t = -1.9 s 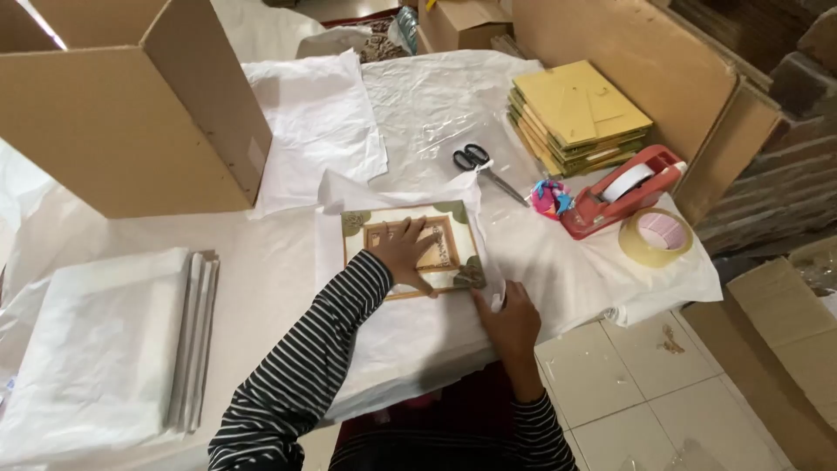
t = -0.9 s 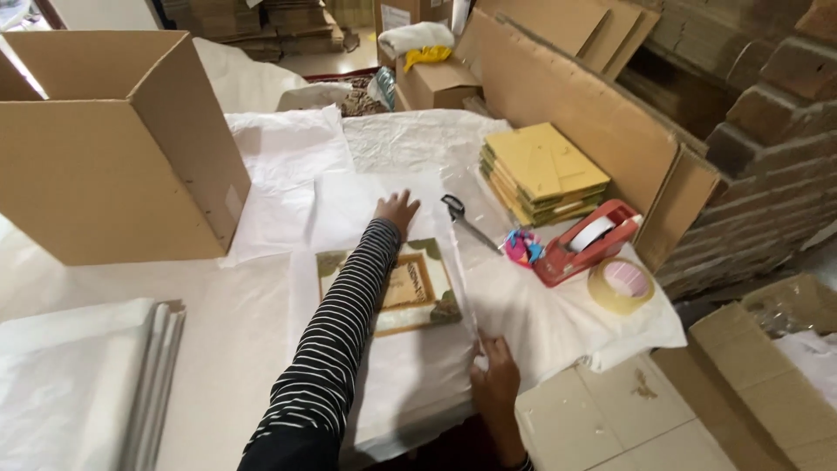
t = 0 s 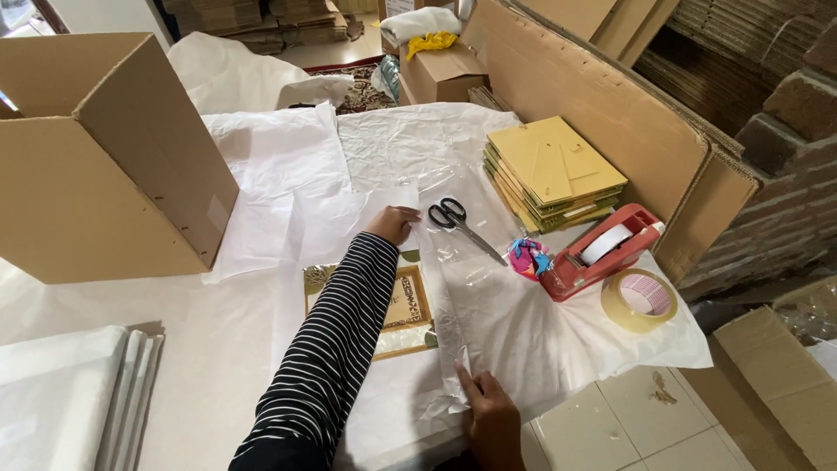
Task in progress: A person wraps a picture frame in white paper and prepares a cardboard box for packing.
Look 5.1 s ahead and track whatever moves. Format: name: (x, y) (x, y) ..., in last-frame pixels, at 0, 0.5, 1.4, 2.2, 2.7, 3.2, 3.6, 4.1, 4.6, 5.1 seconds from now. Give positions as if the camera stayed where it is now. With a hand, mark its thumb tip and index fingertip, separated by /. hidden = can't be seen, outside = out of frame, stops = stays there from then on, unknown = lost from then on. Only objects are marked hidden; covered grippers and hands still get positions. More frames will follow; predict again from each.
white wrapping paper sheet: (373, 321) (374, 323) (371, 325) (372, 326) (368, 326) (370, 326) (366, 342) (360, 338) (376, 329) (368, 330)
left hand: (405, 222)/(422, 221) (424, 225)/(418, 213) (422, 229)/(414, 200) (420, 219)/(412, 197) (417, 217)/(408, 197) (394, 217)/(375, 192) (301, 270)/(263, 236) (304, 280)/(293, 252) (318, 274)/(322, 256) (321, 270)/(324, 253)
right hand: (475, 410)/(460, 362) (479, 411)/(463, 386) (478, 403)/(454, 374) (472, 424)/(473, 399) (419, 413)/(438, 354) (427, 424)/(441, 376) (427, 425)/(437, 377) (422, 425)/(433, 385) (345, 443)/(368, 402) (287, 441)/(279, 437)

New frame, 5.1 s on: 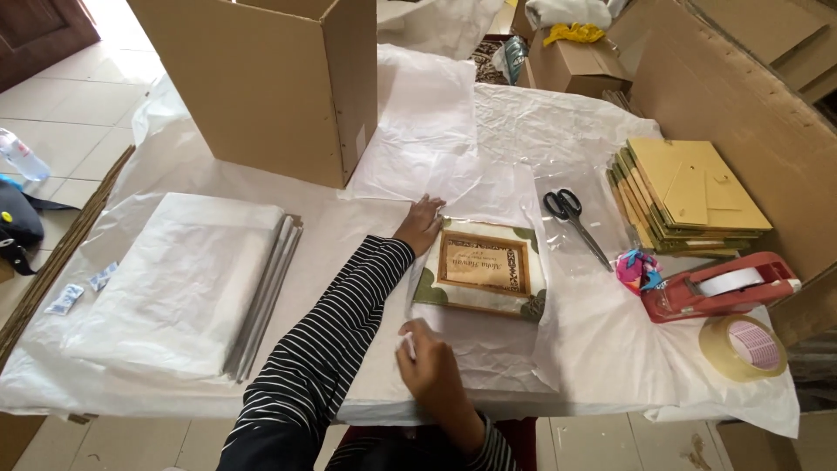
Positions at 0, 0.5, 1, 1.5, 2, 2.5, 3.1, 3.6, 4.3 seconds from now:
left hand: (442, 217)/(446, 203) (447, 220)/(445, 203) (449, 220)/(450, 201) (454, 202)/(450, 178) (468, 180)/(455, 162) (421, 174)/(420, 165) (432, 240)/(431, 214) (434, 263)/(428, 233) (438, 286)/(438, 251)
right hand: (402, 344)/(396, 339) (420, 360)/(417, 332) (412, 367)/(403, 321) (385, 393)/(398, 335) (396, 398)/(402, 364) (389, 405)/(391, 359) (388, 410)/(391, 365) (550, 369)/(564, 347) (544, 331)/(529, 316)

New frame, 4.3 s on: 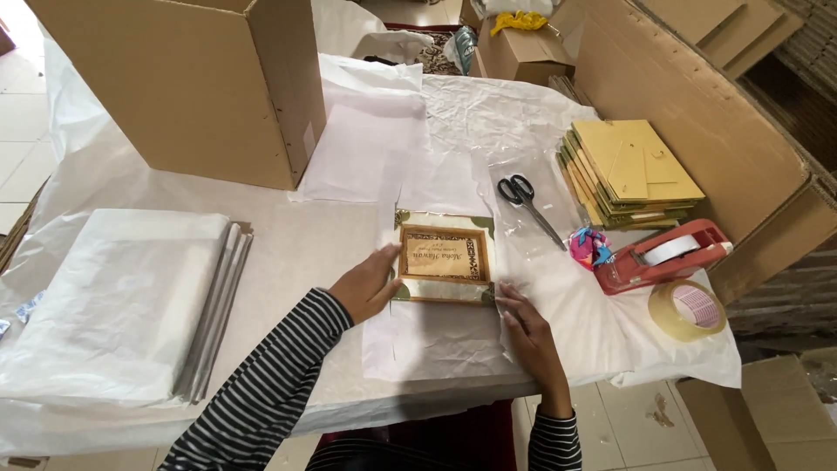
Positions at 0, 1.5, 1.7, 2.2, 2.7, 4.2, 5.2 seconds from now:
white wrapping paper sheet: (442, 268) (446, 271) (446, 270) (445, 271) (447, 271) (449, 251) (451, 265)
left hand: (400, 281)/(398, 245) (371, 327)/(389, 303) (372, 319)/(392, 303) (367, 312)/(392, 296) (364, 320)/(405, 310) (382, 296)/(390, 296) (384, 275)/(383, 276)
right hand: (506, 314)/(491, 300) (524, 349)/(502, 318) (521, 346)/(507, 318) (517, 353)/(513, 313) (511, 353)/(516, 318) (514, 329)/(498, 307) (513, 292)/(513, 295)

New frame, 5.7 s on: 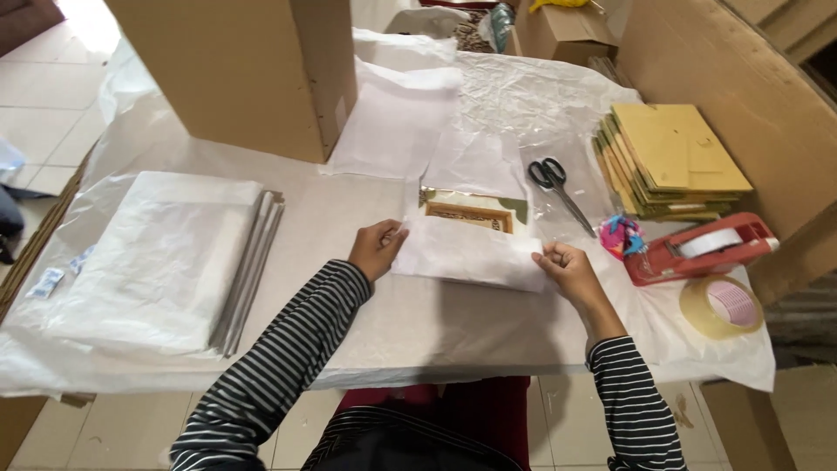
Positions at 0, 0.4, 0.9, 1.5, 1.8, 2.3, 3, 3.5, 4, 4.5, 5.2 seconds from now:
left hand: (403, 232)/(404, 232) (404, 221)/(405, 224) (402, 220)/(401, 223) (406, 221)/(407, 217) (405, 218)/(406, 215) (407, 219)/(412, 213) (406, 222)/(414, 212) (405, 220)/(408, 207) (418, 226)/(415, 208) (413, 222)/(414, 211) (415, 223)/(409, 186)
right hand: (537, 259)/(537, 258) (533, 248)/(535, 253) (529, 246)/(533, 247) (527, 244)/(530, 245) (527, 243)/(531, 243) (527, 242)/(531, 244) (527, 241)/(529, 245) (527, 245)/(532, 236) (521, 249)/(515, 238) (525, 244)/(525, 244) (519, 247)/(521, 209)

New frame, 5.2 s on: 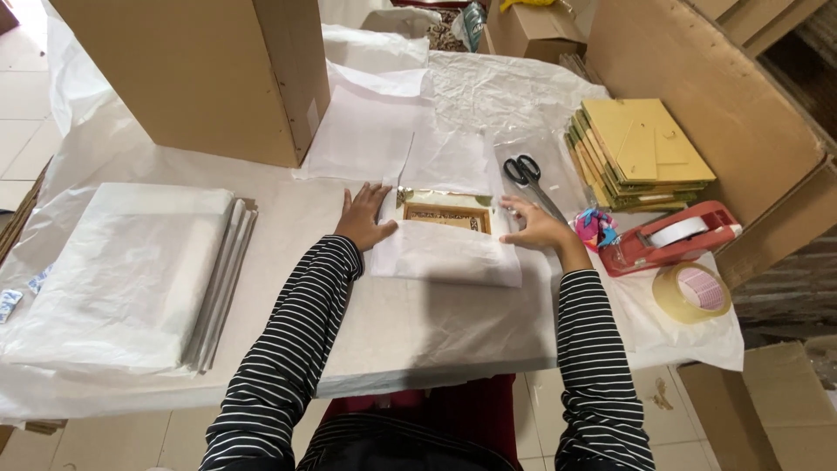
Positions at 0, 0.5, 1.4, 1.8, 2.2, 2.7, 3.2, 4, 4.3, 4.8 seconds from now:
left hand: (397, 223)/(390, 186) (402, 225)/(396, 184) (396, 226)/(394, 187) (399, 225)/(394, 180) (400, 222)/(394, 178) (400, 223)/(394, 177) (401, 223)/(400, 179) (402, 226)/(399, 180) (403, 221)/(397, 178) (393, 220)/(403, 199)
right hand: (502, 242)/(502, 204) (501, 247)/(494, 199) (501, 246)/(497, 195) (501, 246)/(500, 193) (502, 245)/(505, 195) (502, 244)/(506, 191) (504, 244)/(496, 188) (504, 247)/(501, 195) (504, 243)/(510, 207) (501, 236)/(514, 208)

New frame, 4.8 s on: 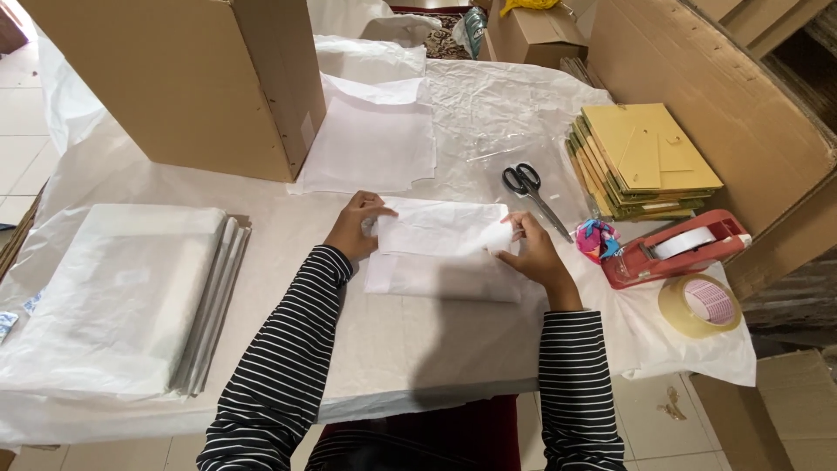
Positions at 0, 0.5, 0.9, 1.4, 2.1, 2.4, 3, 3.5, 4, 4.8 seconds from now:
left hand: (383, 239)/(392, 218) (383, 237)/(385, 236) (376, 236)/(379, 228) (382, 250)/(387, 232) (384, 252)/(386, 245) (383, 249)/(386, 243) (381, 244)/(384, 244) (380, 243)/(385, 245) (377, 242)/(381, 247) (376, 247)/(379, 252)
right hand: (495, 256)/(508, 226) (497, 255)/(501, 255) (501, 259)/(501, 256) (500, 257)/(501, 257) (505, 263)/(504, 263) (503, 263)/(503, 264) (505, 266)/(501, 265) (507, 255)/(501, 260) (505, 261)/(502, 266) (505, 262)/(503, 266)

